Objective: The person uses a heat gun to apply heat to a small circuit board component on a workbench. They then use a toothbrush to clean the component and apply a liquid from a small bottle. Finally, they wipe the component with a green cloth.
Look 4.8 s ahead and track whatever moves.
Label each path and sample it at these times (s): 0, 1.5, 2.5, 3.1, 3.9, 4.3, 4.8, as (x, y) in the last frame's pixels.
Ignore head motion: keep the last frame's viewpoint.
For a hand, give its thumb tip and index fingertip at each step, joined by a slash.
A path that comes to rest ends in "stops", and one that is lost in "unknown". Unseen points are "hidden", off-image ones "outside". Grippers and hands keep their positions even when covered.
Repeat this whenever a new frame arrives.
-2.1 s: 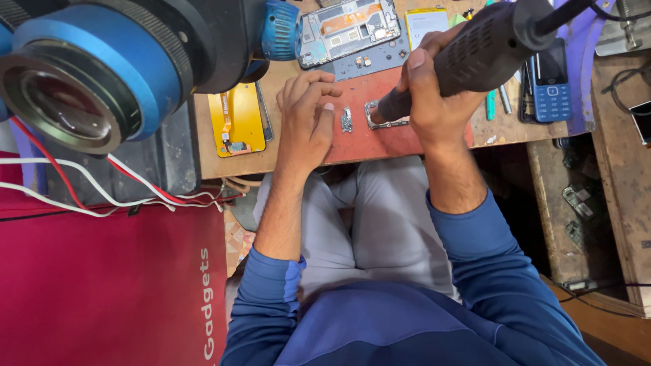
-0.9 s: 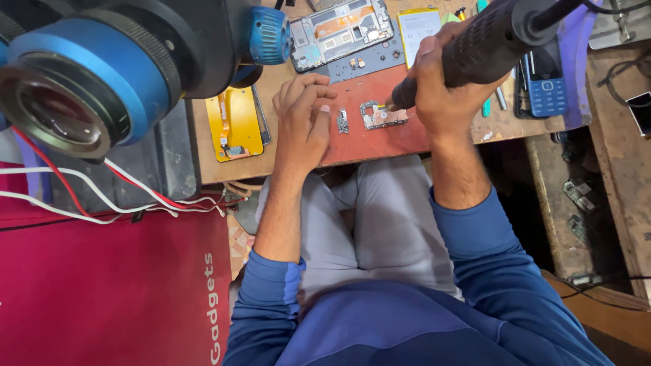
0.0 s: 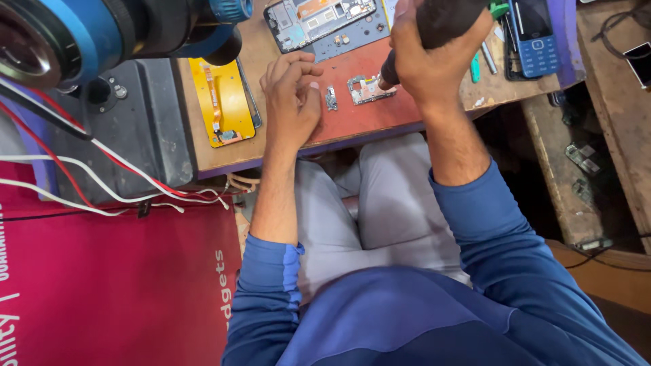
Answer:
black heat gun: (439, 20) outside outside outside outside (445, 9) (462, 9)
left hand: (312, 90)/(316, 76) (347, 48)/(352, 43) (341, 30)/(337, 21) (338, 28)/(333, 21) (336, 30)/(331, 25) stops
right hand: (404, 10)/outside outside outside outside outside (397, 14)/(410, 9) (412, 12)/(424, 10)

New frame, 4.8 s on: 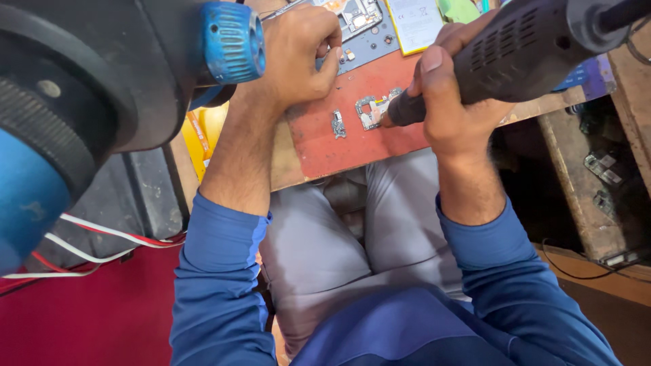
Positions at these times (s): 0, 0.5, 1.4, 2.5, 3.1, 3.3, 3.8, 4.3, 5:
black heat gun: (500, 55) (534, 49) (490, 38) (507, 39) (482, 36) (470, 32) (487, 38) (520, 35) (480, 38)
right hand: (435, 53)/(449, 50) (469, 37)/(483, 41) (437, 31)/(452, 31) (444, 24)/(483, 15) (424, 20)/(437, 23) (415, 16)/(433, 15) (429, 31)/(453, 18) (465, 11)/(504, 1) (417, 25)/(429, 31)

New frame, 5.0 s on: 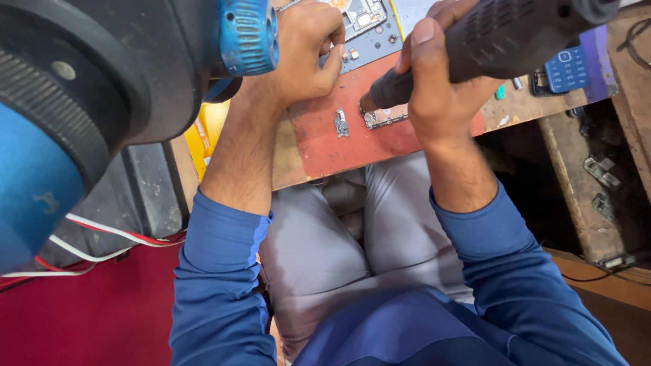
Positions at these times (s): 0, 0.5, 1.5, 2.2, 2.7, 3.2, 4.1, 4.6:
black heat gun: (486, 39) (530, 37) (496, 62) (527, 53) (533, 52) (557, 35) (598, 4) outside
larger phone motherboard with metal shields: (387, 112) (387, 112) (387, 112) (387, 112) (387, 112) (387, 112) (397, 99) (396, 54)
left hand: (333, 48)/(331, 43) (329, 48)/(330, 43) (330, 50)/(333, 43) (337, 50)/(333, 45) (351, 63)/(350, 55) (384, 138)/(398, 109) (380, 132)/(408, 11) (376, 66)/outside
right hand: (424, 25)/(435, 31) (474, 12)/(485, 20) (431, 55)/(447, 49) (468, 25)/(479, 33) (471, 22)/(501, 10) unknown

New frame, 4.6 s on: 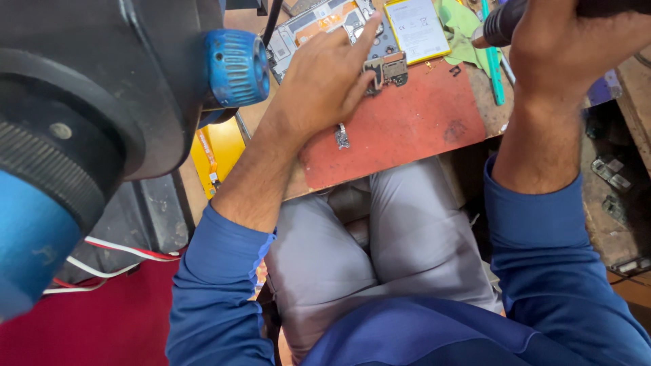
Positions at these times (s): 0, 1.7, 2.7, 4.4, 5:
black heat gun: (582, 6) (580, 13) (579, 19) (424, 70) (415, 67)
larger phone motherboard with metal shields: (386, 71) (391, 88) (385, 91) (373, 90) (373, 90)
left hand: (370, 80)/(378, 11) (377, 112)/(393, 31) (391, 127)/(400, 37) (302, 34)/(312, 38) (301, 47)/(314, 39)
right hand: outside/(539, 9) outside outside/(529, 4) (366, 74)/(379, 69) (349, 68)/(362, 65)

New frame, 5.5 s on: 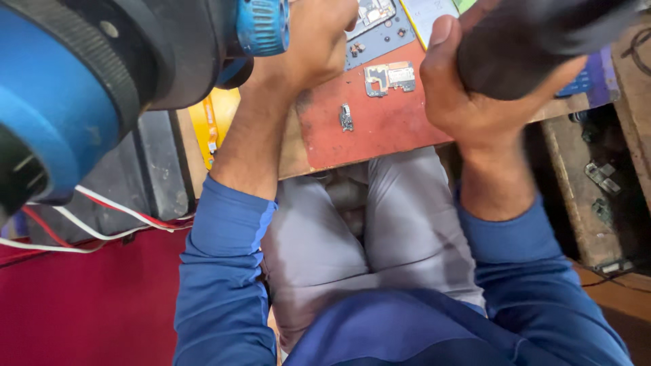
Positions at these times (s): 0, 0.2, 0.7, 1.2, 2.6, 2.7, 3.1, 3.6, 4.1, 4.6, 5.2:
black heat gun: (519, 46) (486, 37) (508, 29) (513, 34) (518, 39) (520, 40) (543, 37) (510, 53) (465, 61) (473, 61) (587, 60)
small narrow circuit board: (346, 117) (346, 117) (346, 117) hidden (379, 135) (381, 130) (375, 113) (363, 121) (363, 121) hidden hidden
left hand: (335, 25)/(348, 21) (347, 35)/(355, 18) (365, 152)/(342, 100) (363, 157)/(342, 110) (376, 150)/(360, 140) (370, 143)/(358, 136) (369, 122)/(357, 120) (300, 110)/(306, 90) (293, 114)/(296, 93) (291, 111)/(295, 91) (378, 155)/(361, 97)
right hand: (437, 41)/(482, 15) (464, 35)/(510, 11) (479, 40)/(522, 19) (479, 43)/(519, 25) (492, 42)/(527, 30) (493, 43)/(528, 30) (505, 40)/(542, 29) (427, 39)/(441, 43) (393, 57)/(407, 53) (393, 61)/(412, 56) (527, 41)/outside

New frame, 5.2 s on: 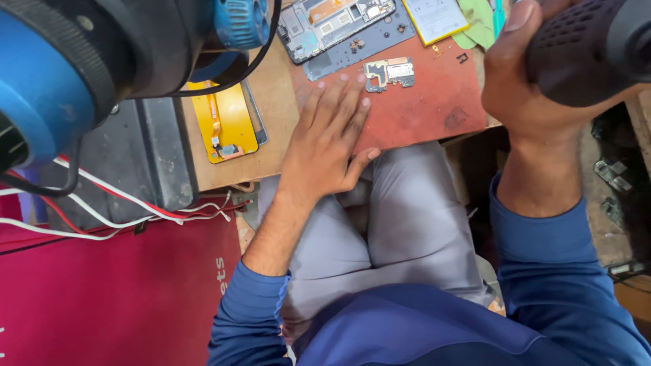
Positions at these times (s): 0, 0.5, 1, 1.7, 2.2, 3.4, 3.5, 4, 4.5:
black heat gun: (580, 53) (590, 55) (598, 57) (591, 59) (582, 60) (592, 61) (594, 57) (543, 120) outside
small narrow circuit board: hidden hidden (374, 110) (368, 105) (358, 104) (361, 102) (366, 117) (352, 155) (352, 155)
left hand: (380, 150)/(364, 95) (383, 150)/(366, 97) (382, 147)/(366, 99) (363, 125)/(355, 97) (352, 111)/(346, 98) (356, 114)/(356, 101) (364, 118)/(356, 100) (340, 187)/(344, 171) (335, 150)/(338, 131)
right hand: (522, 37)/(643, 6) (527, 30)/outside (539, 36)/(639, 5) (525, 31)/outside (509, 39)/(587, 1) (520, 36)/(575, 6) (522, 38)/(580, 6) (520, 75)/(553, 69) outside

